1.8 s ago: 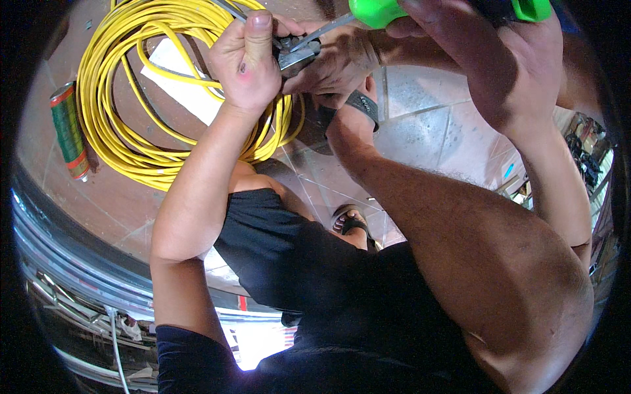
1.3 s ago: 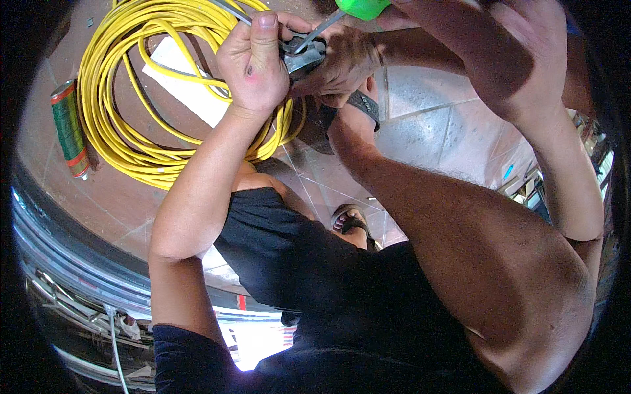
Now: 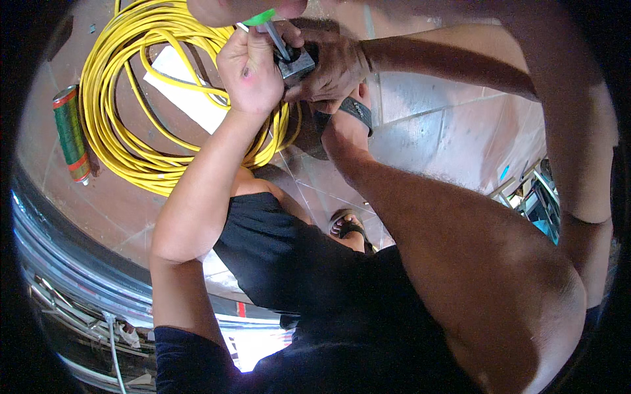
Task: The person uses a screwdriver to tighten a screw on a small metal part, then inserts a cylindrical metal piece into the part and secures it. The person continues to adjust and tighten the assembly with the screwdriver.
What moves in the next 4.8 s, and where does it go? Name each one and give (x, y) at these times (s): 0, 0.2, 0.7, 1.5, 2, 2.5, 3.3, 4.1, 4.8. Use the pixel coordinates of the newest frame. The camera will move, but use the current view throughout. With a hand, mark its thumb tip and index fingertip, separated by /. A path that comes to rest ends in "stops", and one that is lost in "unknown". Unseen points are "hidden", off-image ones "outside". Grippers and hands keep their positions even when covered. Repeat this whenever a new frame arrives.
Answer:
steel block with cylindrical shaft: (295, 63) (295, 64) (294, 65) (294, 66) (293, 66) (295, 67) (285, 53) (299, 60) (273, 76)
green-handled screwdriver: (262, 19) (267, 9) (223, 7) (245, 1) (279, 19) (294, 18) (441, 7) (404, 16) (399, 84)
thin steel rod: (242, 27) (230, 16) (236, 25) (224, 17) (209, 18) (216, 15) hidden (198, 34) (198, 34)
left hand: (256, 20)/(289, 29) (257, 21)/(291, 33) (256, 22)/(279, 40) (257, 21)/(278, 39) (242, 22)/(276, 35) (254, 24)/(286, 26) (311, 57)/(292, 18) (314, 75)/(300, 22) (288, 66)/(272, 48)
right hand: (320, 97)/(323, 71) (321, 102)/(322, 74) (318, 96)/(321, 74) (314, 98)/(322, 79) (312, 95)/(323, 78) (308, 85)/(324, 72) outside (438, 15)/(425, 23) (409, 105)/(407, 91)

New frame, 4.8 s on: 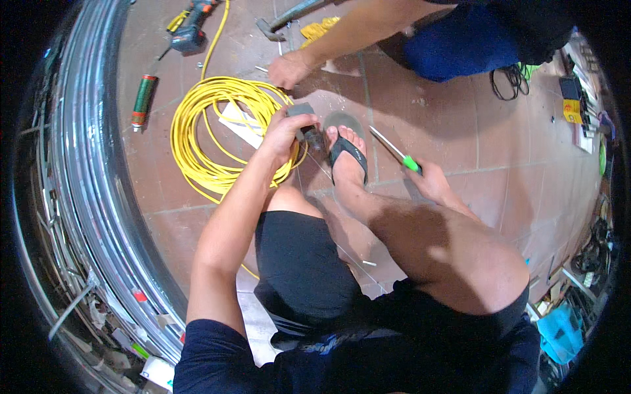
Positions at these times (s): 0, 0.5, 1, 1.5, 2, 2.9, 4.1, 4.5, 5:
steel block with cylindrical shaft: (305, 121) (288, 235) (359, 234) outside outside outside outside outside (333, 368)
green-handled screwdriver: (404, 159) (470, 155) (422, 132) (429, 132) (469, 297) hidden hidden hidden hidden
left hand: (312, 114)/(309, 108) (183, 217)/(305, 170) (295, 250)/(349, 166) outside outside outside/(285, 387) outside outside (361, 377)/(319, 360)
right hand: (407, 171)/(409, 163) (476, 173)/(478, 159) (430, 141)/(436, 128) (428, 137)/(438, 123) (312, 278)/(293, 272) outside outside (371, 369)/outside (372, 374)/(365, 348)

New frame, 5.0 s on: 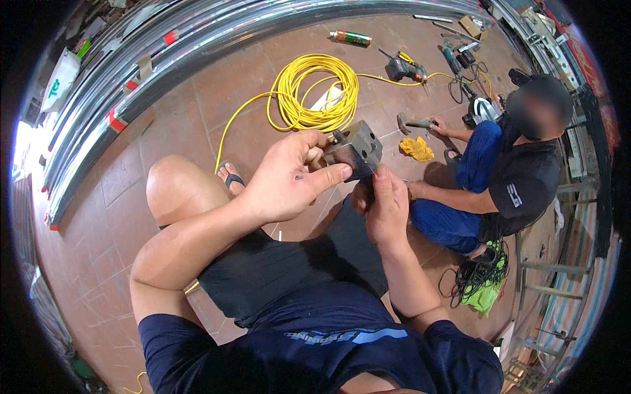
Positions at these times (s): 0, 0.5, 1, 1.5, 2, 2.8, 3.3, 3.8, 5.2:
steel block with cylindrical shaft: (355, 152) (362, 160) (360, 162) (360, 159) (359, 157) (355, 159) (357, 159) (359, 160) (352, 170)
left hand: (344, 178)/(335, 151) (362, 203)/(353, 150) (362, 201)/(353, 145) (360, 193)/(358, 146) (357, 189)/(356, 150) (357, 199)/(341, 142) (359, 201)/(347, 137) (363, 201)/(342, 147) (324, 160)/(346, 191)
right hand: (380, 165)/(357, 175) (375, 180)/(370, 177) (372, 180)/(373, 176) (370, 182)/(376, 182) (367, 181)/(374, 181) (368, 179)/(366, 171) (371, 179)/(376, 166) (368, 179)/(375, 170) (334, 190)/(370, 182)

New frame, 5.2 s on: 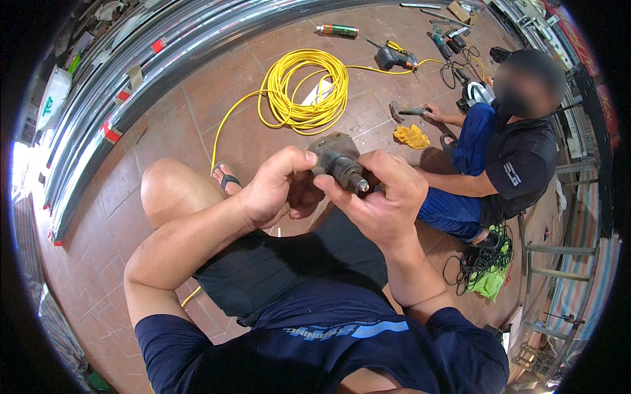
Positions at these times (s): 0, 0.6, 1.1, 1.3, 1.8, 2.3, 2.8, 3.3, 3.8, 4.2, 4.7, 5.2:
steel block with cylindrical shaft: (337, 161) (333, 161) (288, 126) (287, 127) (297, 131) (311, 143) (309, 149) (313, 148) (307, 144) stops
left hand: (308, 152)/(334, 182) (306, 146)/(332, 177) (283, 114)/(301, 133) (282, 114)/(299, 134) (281, 113)/(302, 142) (299, 124)/(321, 148) (300, 134)/(318, 150) (306, 132)/(326, 153) (303, 132)/(321, 149) (304, 130)/(317, 149) (307, 132)/(322, 149) (302, 129)/(318, 147)
right hand: (320, 182)/(356, 171) (314, 183)/(354, 177) (298, 201)/(338, 131) (282, 212)/(321, 130) (320, 176)/(342, 145) (322, 172)/(341, 149) (322, 176)/(343, 156) (320, 174)/(354, 161) (338, 174)/(350, 158) (338, 171)/(353, 160) (338, 176)/(358, 178) (337, 172)/(349, 156)

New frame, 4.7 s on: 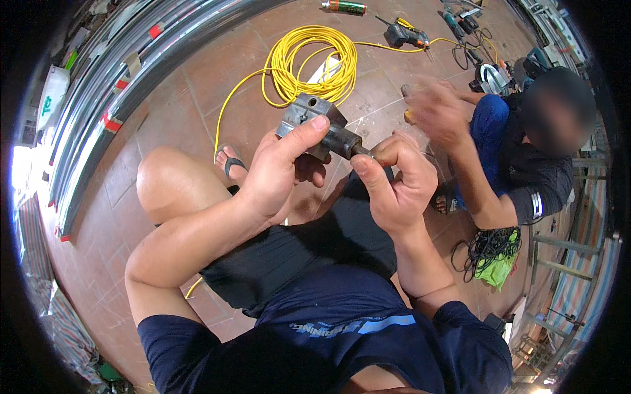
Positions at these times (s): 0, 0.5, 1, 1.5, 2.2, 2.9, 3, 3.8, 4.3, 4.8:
steel block with cylindrical shaft: (315, 126) (311, 125) (313, 126) (313, 127) (314, 125) (355, 176) (354, 175) (349, 166) (346, 162) (341, 156)
left hand: (315, 115)/(331, 133) (308, 111)/(327, 131) (306, 108)/(327, 130) (308, 108)/(326, 132) (318, 119)/(328, 130) (354, 191)/(341, 156) (352, 191)/(339, 155) (353, 194)/(337, 149) (355, 193)/(336, 145) (354, 191)/(327, 141)
right hand: (350, 164)/(371, 167) (348, 160)/(362, 142) (345, 158)/(359, 140) (354, 160)/(366, 146) (354, 161)/(367, 144) (332, 170)/(338, 148) (331, 169)/(336, 149) (331, 186)/(323, 170) (338, 184)/(323, 173) (332, 191)/(320, 171)

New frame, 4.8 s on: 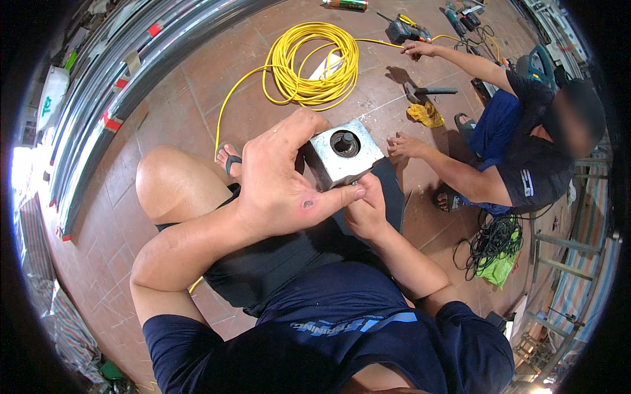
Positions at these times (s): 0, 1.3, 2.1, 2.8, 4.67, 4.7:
left hand: (356, 190)/(329, 140) (354, 187)/(324, 133) (357, 185)/(329, 140) (352, 189)/(328, 142) (309, 111)/(344, 152) (310, 112)/(345, 154)
right hand: (334, 189)/(322, 169) (330, 188)/(331, 164) (328, 181)/(340, 151) (340, 183)/(341, 149) (341, 172)/(365, 152) (340, 170)/(365, 149)

